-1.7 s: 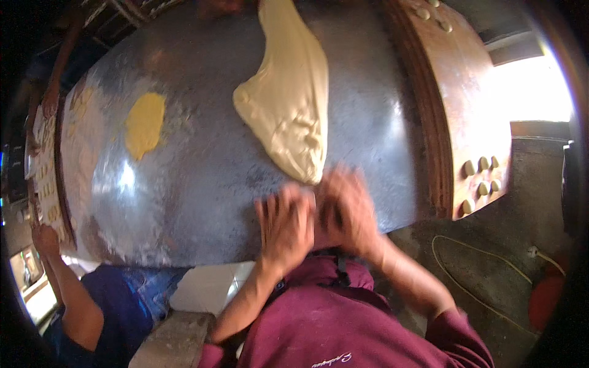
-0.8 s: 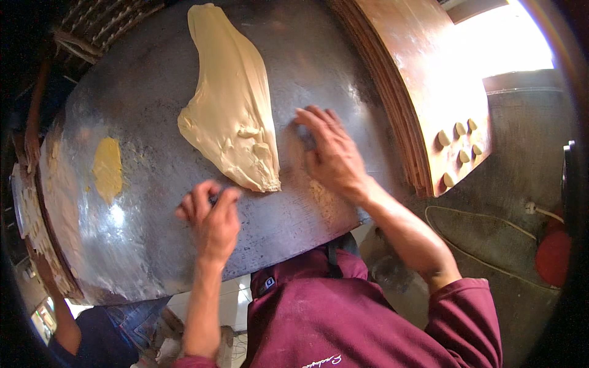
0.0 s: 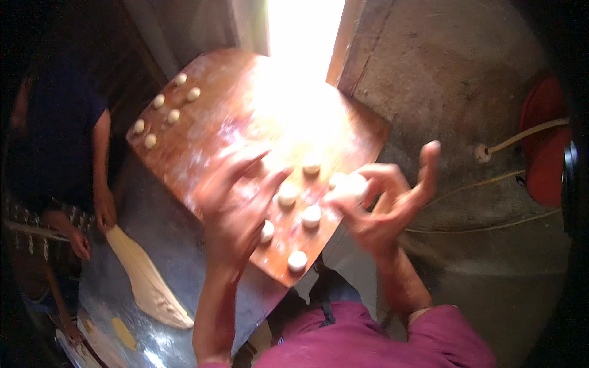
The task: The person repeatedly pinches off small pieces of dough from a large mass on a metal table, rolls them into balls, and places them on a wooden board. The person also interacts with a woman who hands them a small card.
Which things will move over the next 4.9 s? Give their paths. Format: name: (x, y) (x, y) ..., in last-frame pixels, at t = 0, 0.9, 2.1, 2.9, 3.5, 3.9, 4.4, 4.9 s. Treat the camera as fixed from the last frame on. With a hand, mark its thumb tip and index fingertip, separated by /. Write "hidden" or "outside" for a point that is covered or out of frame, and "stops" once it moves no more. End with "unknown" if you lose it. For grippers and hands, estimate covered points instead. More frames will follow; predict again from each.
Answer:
large pale dough mass: (152, 285) (146, 282) (140, 301) (151, 288) stops
small dough ball: (351, 188) (362, 143) stops
small dough ball: hidden hidden (238, 311) hidden hidden hidden (371, 121) (371, 121)
left hand: (279, 174)/(263, 148) (190, 359)/(192, 347) (154, 348)/(151, 331) (216, 335)/(209, 332) (198, 326)/(190, 320) (206, 346)/(204, 343) (169, 334)/(158, 330) (185, 345)/(155, 359)
right hand: (327, 198)/(379, 153) (189, 333)/(183, 328) (212, 363)/(204, 348) (232, 326)/(213, 316) (207, 296)/(181, 284) (216, 303)/(187, 290) (231, 293)/(223, 270) outside

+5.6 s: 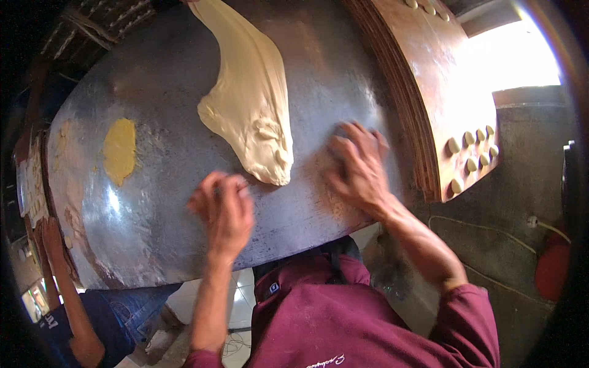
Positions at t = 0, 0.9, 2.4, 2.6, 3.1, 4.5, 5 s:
large pale dough mass: (250, 97) (250, 97) (250, 97) (250, 97) (237, 109) stops
small dough ball: hidden (225, 230) (495, 124) stops
left hand: (246, 203)/(245, 192) (239, 232)/(242, 233) (482, 147)/(482, 147) (305, 238)/(290, 243) (307, 178)/(318, 195) (265, 215)/(260, 204) (275, 251)/(275, 246)
right hand: (332, 168)/(337, 140) (335, 174)/(325, 139) (484, 180)/(496, 177) (347, 201)/(351, 184) (362, 211)/(374, 200) (332, 193)/(329, 171) (337, 215)/(318, 197)

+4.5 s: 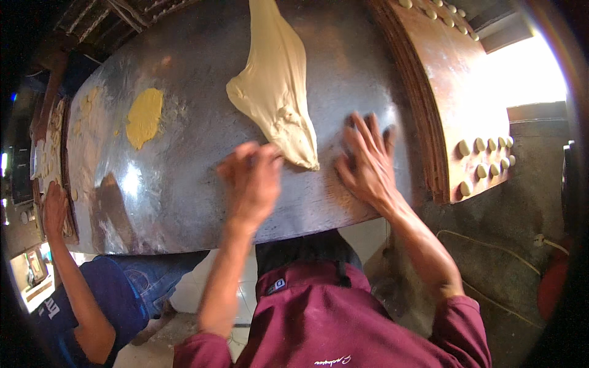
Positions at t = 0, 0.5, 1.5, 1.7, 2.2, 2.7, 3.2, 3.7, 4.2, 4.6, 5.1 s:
small dough ball: hidden hidden (241, 175) (239, 176) (239, 170) hidden hidden hidden hidden (222, 170) (444, 74)
small dough ball: hidden hidden (356, 145) (349, 141) hidden hidden hidden hidden hidden (344, 156) (456, 112)
left hand: (276, 181)/(273, 167) (278, 219)/(279, 213) (248, 170)/(218, 151) (264, 162)/(235, 146) (242, 174)/(226, 171) (190, 139)/(171, 121) (274, 209)/(272, 201) (240, 188)/(242, 184) (251, 171)/(253, 165) (241, 164)/(229, 154) (454, 79)/(440, 61)
right hand: (343, 171)/(343, 148) (345, 194)/(329, 171) (360, 153)/(383, 131) (354, 157)/(366, 150) (277, 218)/(266, 202) (259, 171)/(236, 146) (334, 193)/(332, 173) (342, 164)/(336, 135) (318, 141)/(319, 102) (340, 153)/(365, 116) (477, 108)/(493, 102)

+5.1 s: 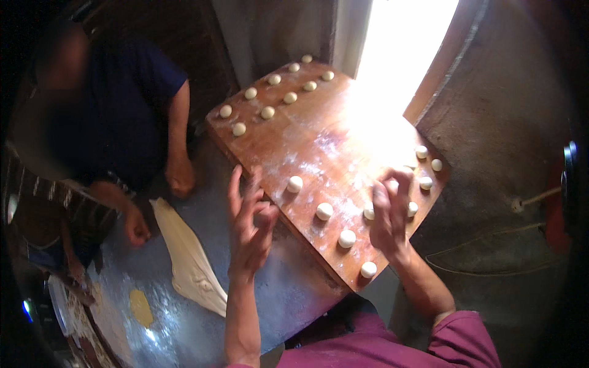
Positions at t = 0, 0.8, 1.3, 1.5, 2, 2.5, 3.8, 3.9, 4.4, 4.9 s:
large pale dough mass: (189, 262) (196, 259) (188, 269) (181, 257) (193, 262) (193, 262) (193, 262) (193, 262) (193, 262) (195, 247)
small dough ball: hidden hidden hidden hidden hidden hidden hidden (211, 332) (335, 164) (335, 164)
small dough ball: hidden hidden hidden hidden hidden hidden (274, 287) (275, 290) (358, 193) (358, 193)
left hand: (286, 214)/(277, 194) (241, 315)/(254, 322) (167, 367)/(174, 353) (202, 285)/(204, 269) (236, 325)/(232, 323) (239, 342)/(238, 340) (217, 324)/(214, 324) (217, 325)/(210, 323) (342, 160)/(329, 145) (223, 333)/(219, 324)
right hand: (337, 203)/(352, 180) (272, 310)/(277, 303) (230, 348)/(229, 330) outside (271, 309)/(259, 298) (280, 304)/(263, 296) (261, 291)/(247, 276) (268, 297)/(263, 279) (372, 168)/(383, 146) (237, 308)/(234, 298)

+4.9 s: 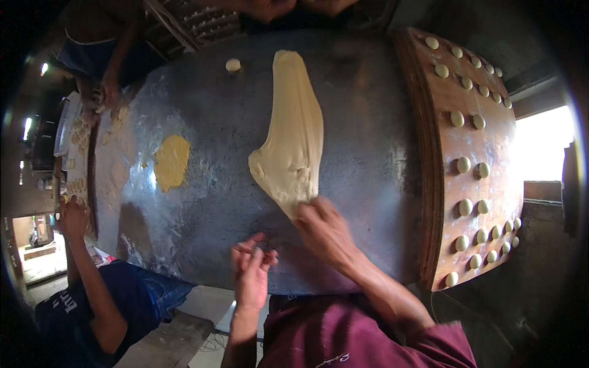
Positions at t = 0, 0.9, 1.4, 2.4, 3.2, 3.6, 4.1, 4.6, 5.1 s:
large pale dough mass: (293, 133) (279, 157) (284, 156) (278, 153) stops
small dough ball: hidden (183, 283) (245, 268) hidden hidden hidden hidden (238, 254) hidden
small dough ball: hidden hidden hidden (360, 247) (337, 231) hidden hidden hidden (345, 225)
left hand: (265, 252)/(263, 237) (174, 300)/(186, 282) (249, 266)/(246, 263) (182, 140)/(174, 141) (241, 239)/(236, 237) (284, 268)/(287, 257) (263, 237)/(265, 237) (253, 257)/(255, 260) (280, 223)/(262, 196)
right hand: (300, 230)/(307, 218) (269, 277)/(287, 265) (345, 274)/(337, 258) (344, 233)/(353, 238) (338, 204)/(345, 191) (316, 261)/(309, 246) (332, 219)/(326, 196) (335, 221)/(324, 198) (300, 263)/(295, 244)

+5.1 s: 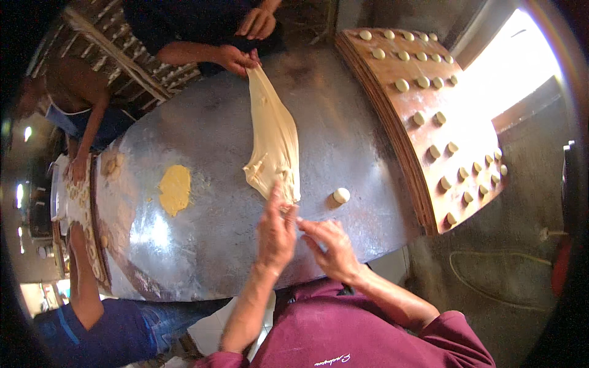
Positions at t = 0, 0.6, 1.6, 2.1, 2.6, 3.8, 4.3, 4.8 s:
large pale dough mass: (273, 143) (273, 143) (273, 143) (273, 143) (273, 143) (280, 154) (277, 143) (286, 159)
small dough ball: hidden hidden hidden (268, 227) (461, 124) stops
small dough ball: (341, 195) (343, 195) (345, 208) (346, 214) (468, 139) (468, 139) hidden hidden
left hand: (286, 209)/(266, 188) (273, 223)/(265, 198) (283, 244)/(287, 241) (283, 225)/(269, 210) (465, 113)/(456, 105) (266, 299)/(268, 300) (292, 192)/(308, 176) (309, 246)/(307, 236)
right hand: (312, 241)/(304, 221) (331, 210)/(327, 191) (320, 206)/(311, 177) (344, 216)/(363, 180) (504, 139)/(511, 135) (263, 288)/(262, 273) (336, 329)/(350, 301) (335, 239)/(328, 218)

